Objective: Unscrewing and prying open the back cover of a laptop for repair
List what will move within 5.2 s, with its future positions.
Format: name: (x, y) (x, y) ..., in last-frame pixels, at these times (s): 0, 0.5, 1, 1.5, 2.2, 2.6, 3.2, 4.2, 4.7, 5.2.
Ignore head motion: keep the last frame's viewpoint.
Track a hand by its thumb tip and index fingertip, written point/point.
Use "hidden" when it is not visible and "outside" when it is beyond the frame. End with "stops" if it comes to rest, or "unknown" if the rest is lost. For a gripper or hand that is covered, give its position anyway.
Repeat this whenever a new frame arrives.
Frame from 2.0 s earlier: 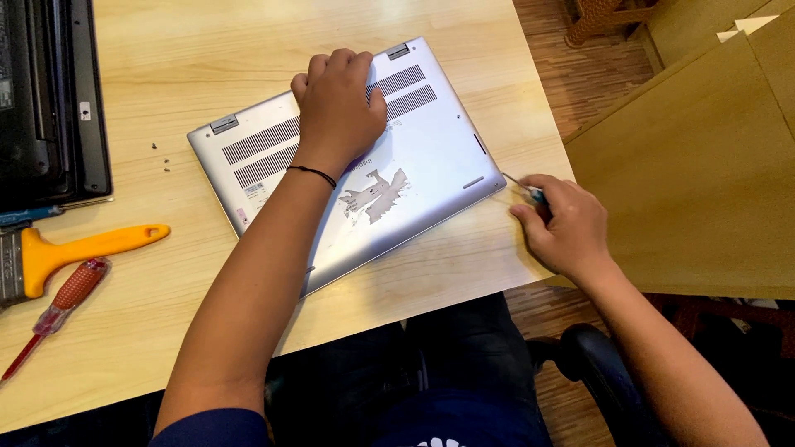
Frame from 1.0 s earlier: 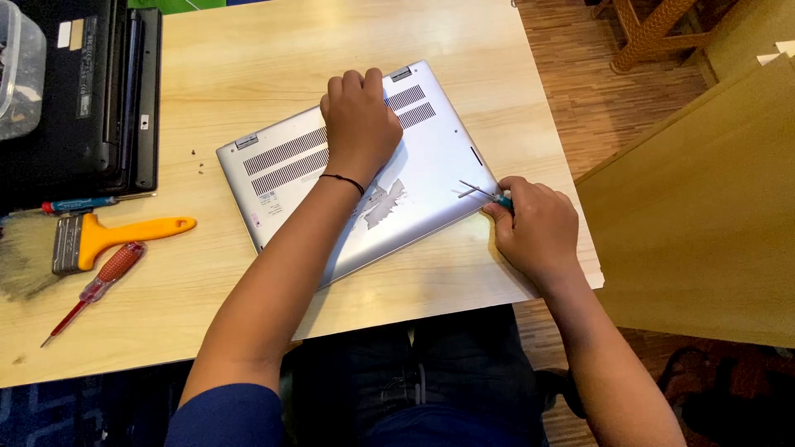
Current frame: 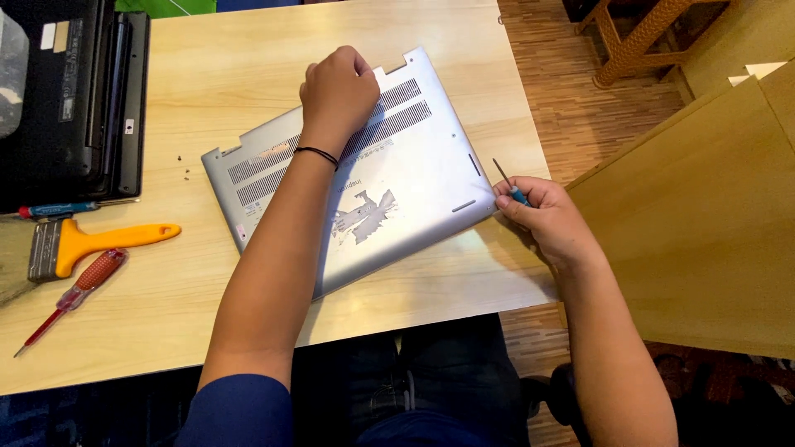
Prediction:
silver laptop back cover: (352, 169) (353, 183) (351, 185) (344, 180) (329, 175) (344, 163) (335, 169) (343, 170) (345, 166) (329, 169)
laptop body: (352, 175) (355, 190) (354, 191) (346, 186) (331, 181) (346, 169) (336, 174) (345, 175) (347, 171) (331, 174)
teal precision screwdriver with red cap: (515, 192) (518, 189) (524, 184) (516, 176) (500, 170) (393, 300) (391, 299) (398, 304) (398, 303) (450, 288)
left hand: (360, 75)/(367, 80) (271, 140)/(277, 118) (245, 150)/(254, 149) (231, 132)/(227, 148) (216, 129)/(210, 148) (230, 142)/(243, 145) (229, 145)/(245, 152) (248, 145)/(252, 153) (258, 148)/(260, 151) (271, 147)/(257, 146)
right hand: (495, 200)/(499, 204) (490, 191)/(494, 191) (488, 186)/(497, 183) (489, 176)/(492, 169) (481, 173)/(488, 151) (411, 317)/(385, 301) (413, 322)/(382, 303) (413, 322)/(391, 305) (412, 322)/(390, 306) (458, 287)/(457, 312)

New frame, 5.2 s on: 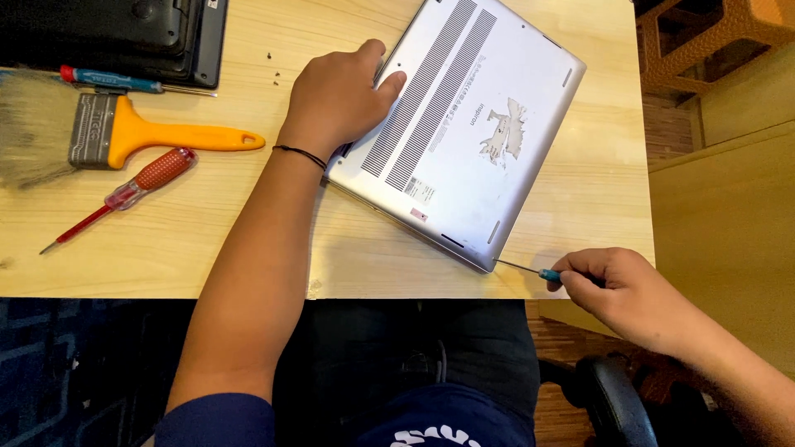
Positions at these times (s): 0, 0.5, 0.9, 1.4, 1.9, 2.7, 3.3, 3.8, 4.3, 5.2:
teal precision screwdriver with red cap: (550, 276) (521, 286) (506, 282) (516, 279) (517, 279) (515, 269) (519, 293) (518, 282) (518, 282) (564, 274)
left hand: (399, 76)/(374, 70) (407, 80)/(380, 71) (405, 82)/(373, 72) (404, 81)/(373, 62) (456, 92)/(464, 52) (508, 284)/(506, 282) (502, 292)/(504, 285) (505, 297)/(521, 284) (512, 287)/(527, 285) (475, 265)/(476, 265)
right hand: (563, 277)/(551, 300) (543, 323)/(525, 285) (508, 294)/(510, 294) (541, 276)/(537, 300) (545, 278)/(529, 287) (528, 278)/(532, 281) (520, 306)/(541, 321) (524, 297)/(494, 280) (525, 294)/(502, 290) (587, 281)/(581, 268)

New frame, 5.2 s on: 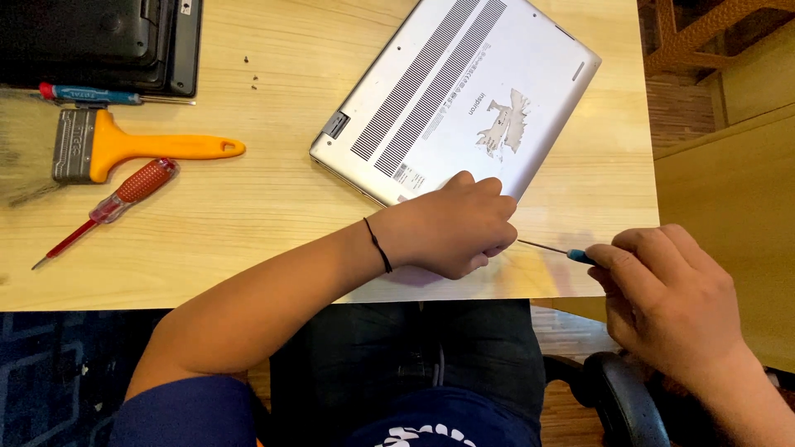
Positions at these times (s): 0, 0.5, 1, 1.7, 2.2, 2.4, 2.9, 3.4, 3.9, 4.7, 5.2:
teal precision screwdriver with red cap: (576, 256) (568, 226) (572, 224) (567, 224) (560, 230) (556, 239) (580, 249) (572, 252) (538, 213) (335, 57) (349, 50)
left hand: (482, 252)/(482, 252) (501, 245)/(498, 252) (499, 241)/(498, 246) (481, 243)/(501, 237) (481, 211)/(484, 214) (485, 216)/(485, 210) (494, 217)/(488, 204) (501, 225)/(513, 209) (522, 227)/(534, 202) (248, 49)/(248, 57) (238, 42)/(236, 53)
right hand: (601, 261)/(594, 248) (578, 233)/(576, 227) (586, 234)/(585, 227) (582, 233)/(582, 226) (575, 239)/(577, 232) (571, 247)/(570, 237) (598, 255)/(597, 243) (591, 257)/(589, 247) (554, 219)/(553, 206) (339, 49)/(327, 41) outside

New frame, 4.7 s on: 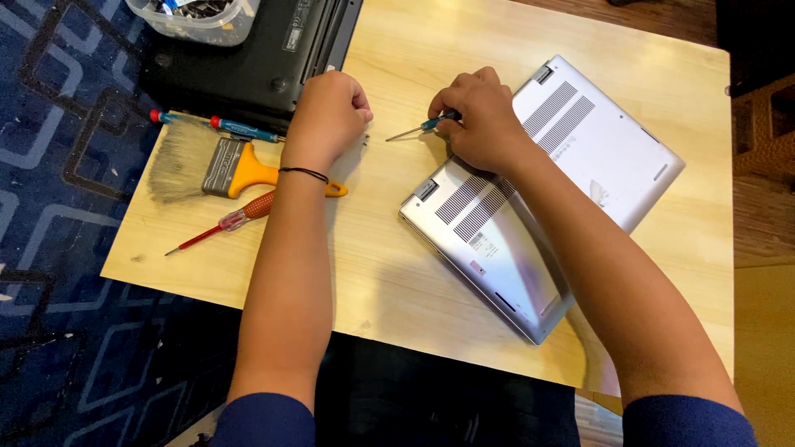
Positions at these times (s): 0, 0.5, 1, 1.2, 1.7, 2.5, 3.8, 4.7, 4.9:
silver laptop back cover: (544, 196) (545, 195) (550, 219) (558, 220) (561, 223) (629, 134) (580, 64) (516, 36) (526, 47)
laptop body: (544, 201) (545, 200) (551, 224) (558, 226) (562, 230) (584, 257) (560, 244) (555, 252) (554, 251)
teal precision screwdriver with red cap: (430, 124) (475, 137) stops
left hand: (366, 115)/(365, 121) (360, 108)/(356, 117) (479, 163)/(468, 146) (487, 157)/(476, 147) (499, 142)/(479, 140) (475, 121)/(535, 107) (475, 79)/(468, 81) (411, 70)/(389, 38) (409, 82)/(399, 49)
right hand: (441, 126)/(432, 118) (575, 101)/(591, 71) (662, 176)/(668, 164) (667, 187)/(664, 192) (664, 186)/(670, 189) (770, 169)/(772, 161) (679, 223)/(673, 207) (680, 250)/(669, 236) (681, 252)/(668, 238)

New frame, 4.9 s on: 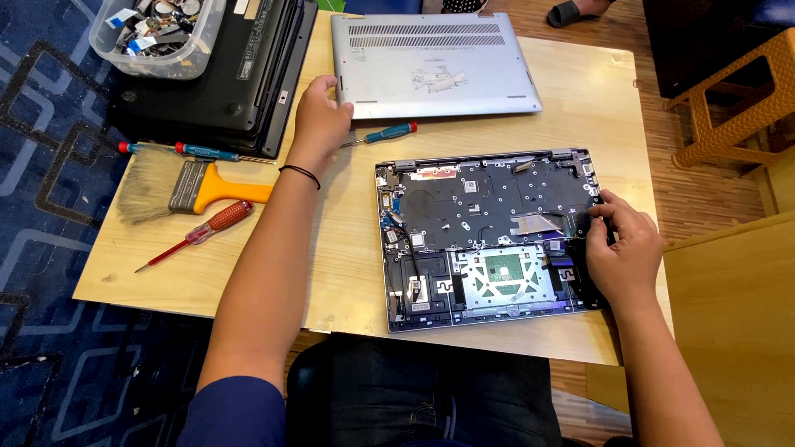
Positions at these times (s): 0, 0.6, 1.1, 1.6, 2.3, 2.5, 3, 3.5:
silver laptop back cover: (435, 65) (422, 69) (410, 43) (428, 55) (434, 82) stops
left hand: (348, 105)/(337, 79) (339, 119)/(325, 85) (327, 104)/(327, 92) (328, 107)/(335, 91) (338, 119)/(335, 121) (327, 115)/(332, 110) (325, 137)/(348, 115) (307, 146)/(341, 109)
right hand: (601, 225)/(589, 214) (601, 225)/(589, 215) (601, 234)/(591, 225) (602, 239)/(591, 232) (600, 240)/(590, 232) (599, 239)/(590, 232) (593, 238)/(586, 229) (499, 169)/(489, 150)

